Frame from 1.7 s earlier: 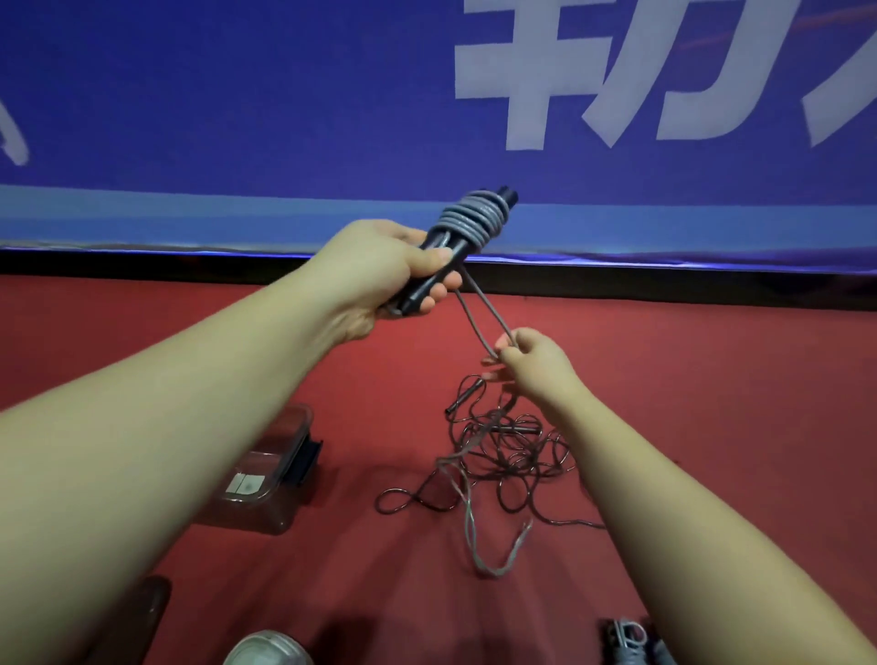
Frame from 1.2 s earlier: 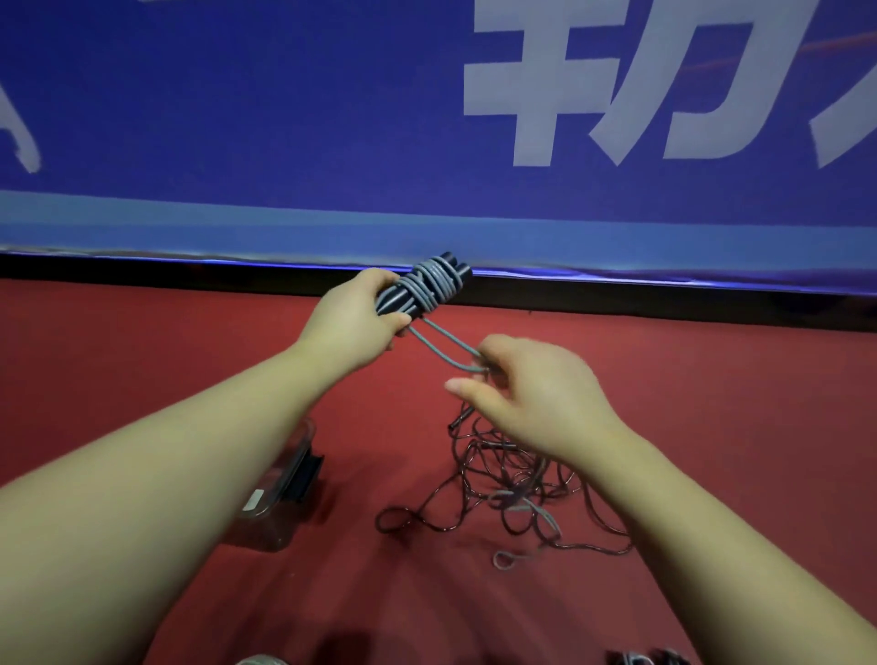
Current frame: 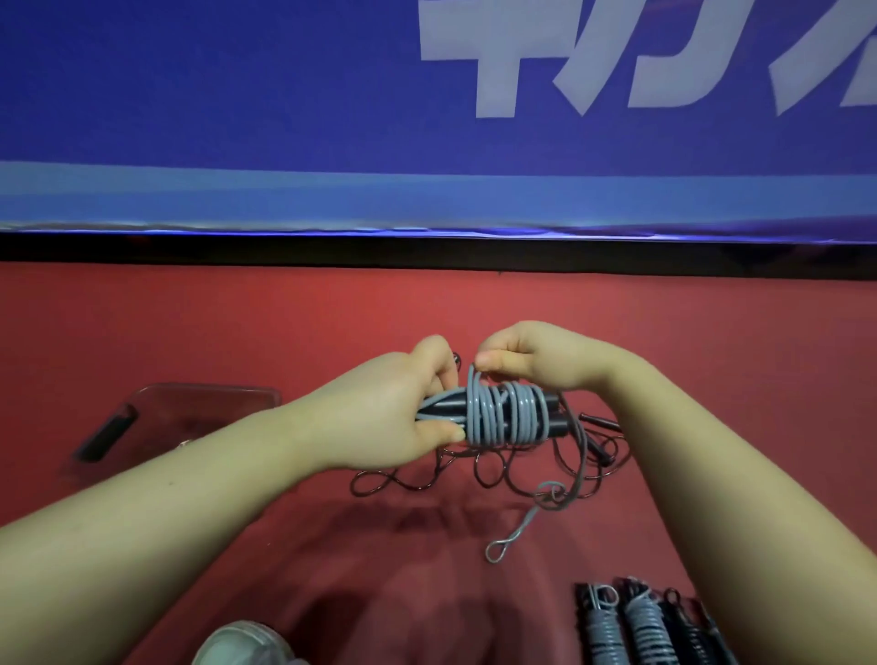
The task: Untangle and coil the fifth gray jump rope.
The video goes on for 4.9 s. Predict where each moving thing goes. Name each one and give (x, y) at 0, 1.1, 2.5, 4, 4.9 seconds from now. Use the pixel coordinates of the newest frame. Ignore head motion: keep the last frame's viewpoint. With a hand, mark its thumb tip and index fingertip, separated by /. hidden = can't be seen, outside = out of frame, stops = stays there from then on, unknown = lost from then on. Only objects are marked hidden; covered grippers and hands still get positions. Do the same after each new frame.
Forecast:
gray jump rope with black handles: (488, 414) (394, 258) (391, 238) (501, 381) (411, 300)
left hand: (463, 431)/(455, 388) (388, 271)/(387, 269) (379, 245)/(379, 247) (476, 402)/(487, 338) (402, 321)/(420, 316)
right hand: (458, 365)/(477, 398) (430, 300)/(410, 299) (441, 335)/(444, 344) (470, 368)/(464, 384) (433, 294)/(421, 329)

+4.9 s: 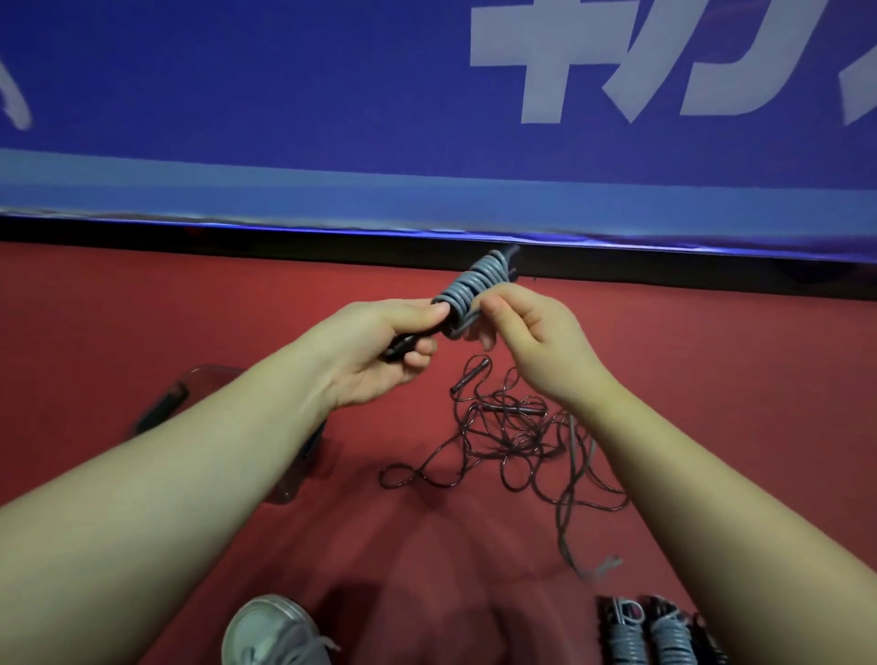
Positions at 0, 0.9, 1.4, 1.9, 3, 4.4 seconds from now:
gray jump rope with black handles: (458, 299) (442, 267) (436, 273) (472, 255) (409, 200) (494, 209)
left hand: (449, 318)/(464, 315) (439, 298)/(443, 292) (438, 304)/(443, 303) (474, 285)/(476, 282) (413, 215)/(412, 219) (487, 238)/(484, 235)
right hand: (480, 295)/(466, 327) (464, 314)/(457, 342) (453, 314)/(453, 334) (502, 299)/(502, 278) (625, 417)/(631, 422) (558, 301)/(547, 259)

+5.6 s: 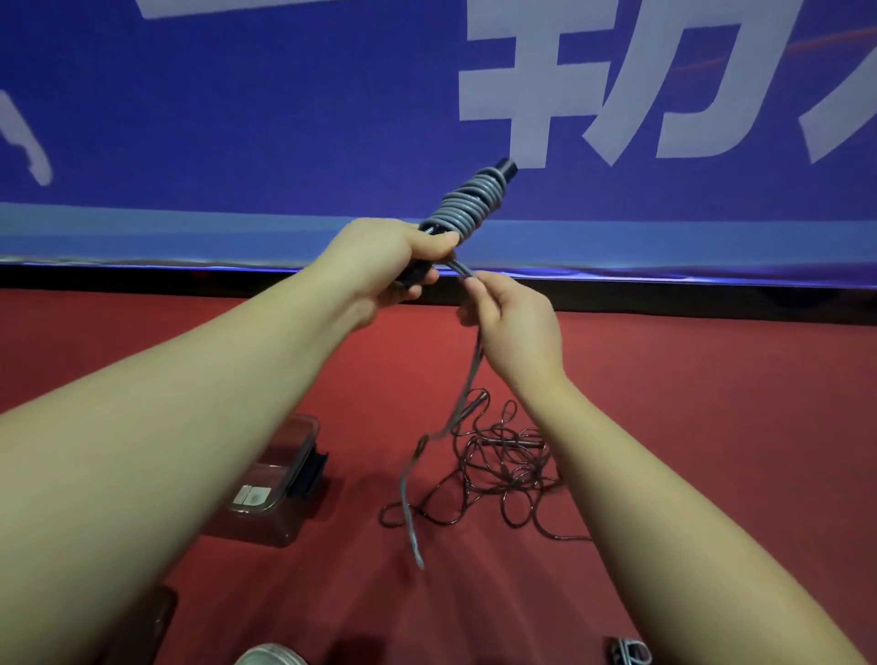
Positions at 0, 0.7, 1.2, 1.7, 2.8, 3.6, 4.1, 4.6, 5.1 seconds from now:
gray jump rope with black handles: (454, 219) (417, 274) (419, 313) (471, 420) (461, 342) (453, 320) (386, 248) (434, 295) (446, 283)
left hand: (453, 241)/(452, 245) (421, 301)/(411, 280) (402, 338)/(400, 313) (440, 417)/(444, 393) (450, 373)/(458, 358) (441, 348)/(447, 339) (381, 277)/(380, 269) (421, 322)/(421, 320) (434, 313)/(433, 311)
right hand: (473, 277)/(461, 296) (452, 352)/(484, 362) (441, 325)/(455, 334) (446, 371)/(435, 367) (461, 373)/(469, 413) (461, 353)/(468, 386) (556, 356)/(542, 368) (428, 336)/(434, 345) (518, 400)/(507, 393)

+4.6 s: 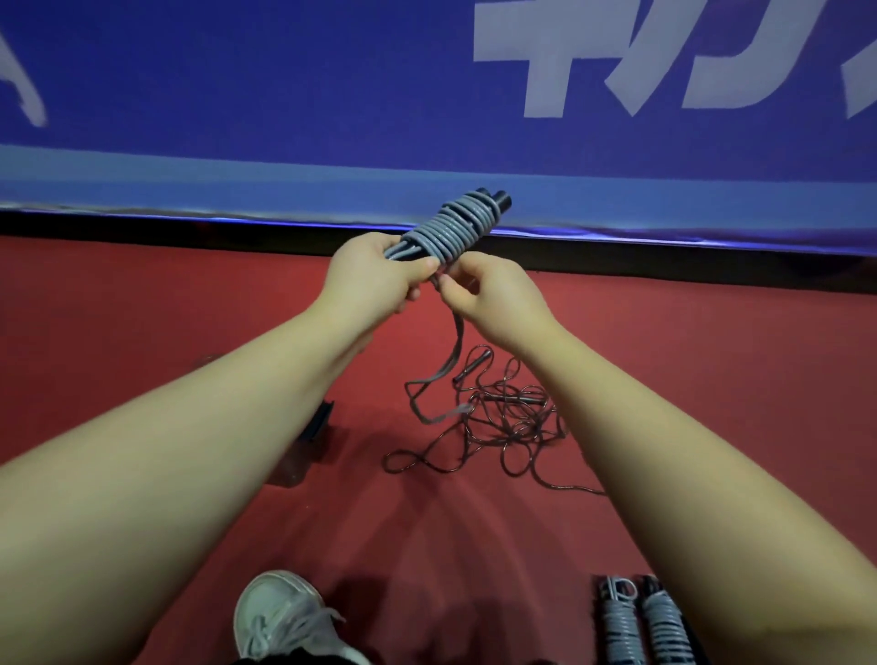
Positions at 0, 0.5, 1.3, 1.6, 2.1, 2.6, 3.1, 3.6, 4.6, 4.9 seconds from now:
gray jump rope with black handles: (444, 234) (456, 225) (508, 384) (550, 434) (474, 284) (454, 326) (491, 351) (508, 434) (507, 379) (474, 366)
left hand: (430, 263)/(430, 260) (443, 254)/(442, 252) (476, 385)/(477, 358) (496, 422)/(513, 386) (443, 319)/(434, 298) (426, 355)/(424, 345) (461, 361)/(448, 341) (476, 422)/(471, 410) (481, 354)/(468, 344) (487, 386)/(480, 343)
right hand: (437, 278)/(443, 288) (524, 350)/(513, 342) (513, 281)/(516, 272) (528, 327)/(544, 346) (451, 392)/(466, 394) (461, 362)/(482, 378) (465, 389)/(486, 426) (486, 370)/(484, 363) (507, 318)/(499, 356) (498, 311)/(486, 336)

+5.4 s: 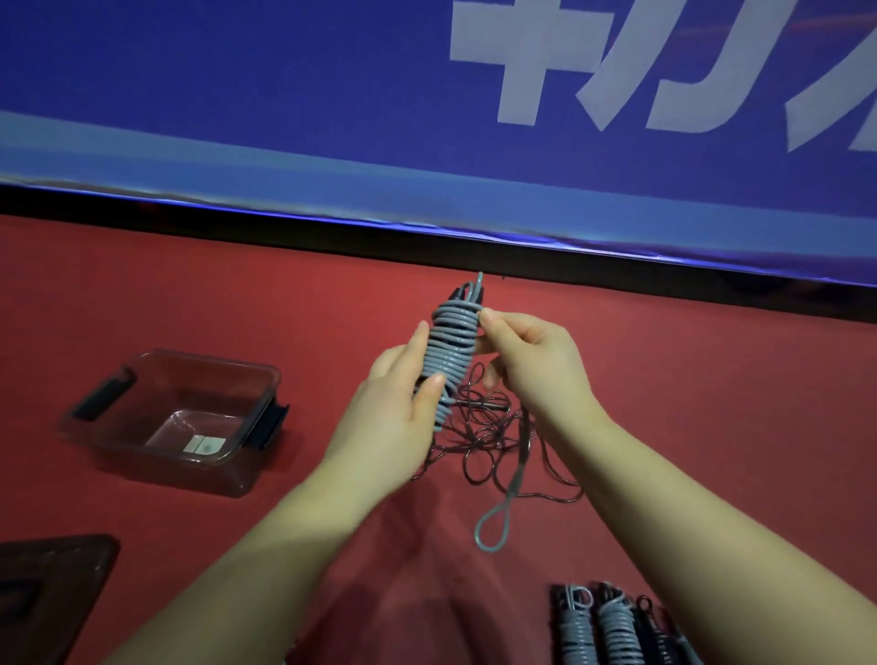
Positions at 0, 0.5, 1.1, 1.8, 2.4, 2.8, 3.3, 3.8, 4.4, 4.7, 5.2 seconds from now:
gray jump rope with black handles: (448, 358) (429, 356) (452, 361) (466, 368) (293, 328) (357, 397) (298, 421) (311, 412) (383, 389) (442, 510) (369, 527)
left hand: (439, 370)/(427, 307) (441, 386)/(418, 278) (479, 397)/(461, 313) (481, 356)/(492, 328) (323, 305)/(307, 293) (371, 377)/(383, 350) (320, 404)/(320, 379) (327, 392)/(319, 368) (386, 387)/(397, 335) unknown
right hand: (482, 310)/(457, 319) (455, 318)/(454, 332) (528, 331)/(528, 322) (541, 346)/(543, 368) (479, 288)/(490, 299) (574, 290)/(581, 306) (495, 329)/(492, 350) (496, 351)/(499, 351) (549, 369)/(546, 383) (501, 355)/(500, 371) (597, 268)/(613, 271)

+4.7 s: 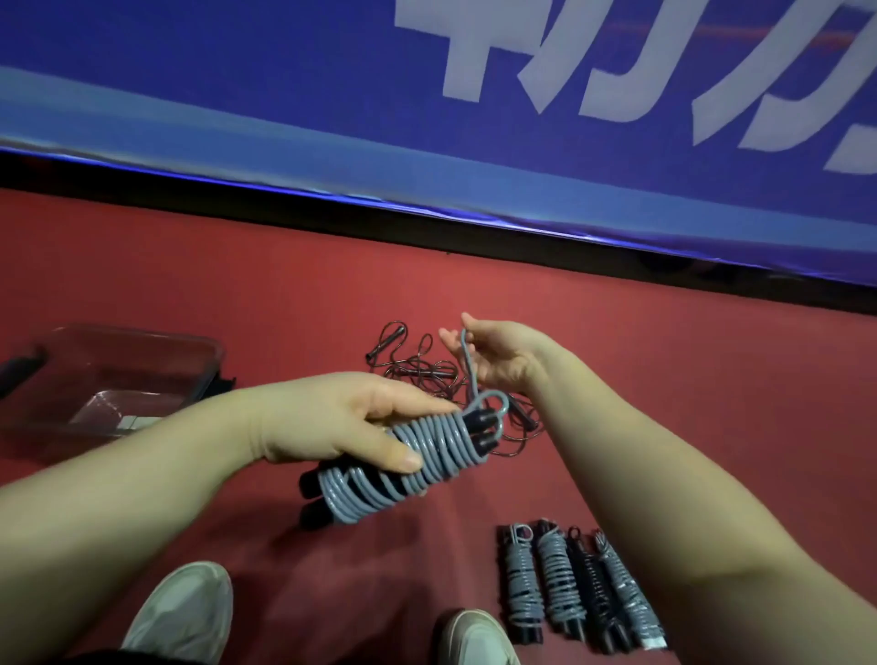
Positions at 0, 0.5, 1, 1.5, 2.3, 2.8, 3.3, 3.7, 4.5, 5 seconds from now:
gray jump rope with black handles: (404, 461) (340, 476) (255, 332) (296, 342) (272, 333) (367, 464) (321, 378) (335, 358) (332, 460) (345, 329)
right hand: (455, 318)/(456, 331) (542, 236)/(556, 238) (532, 303)/(542, 313) (324, 355)/(343, 323) (407, 360)/(376, 385) (411, 379)/(420, 390) (371, 321)/(373, 324) (380, 344)/(368, 373) (352, 391)/(353, 375) (387, 297)/(409, 299)

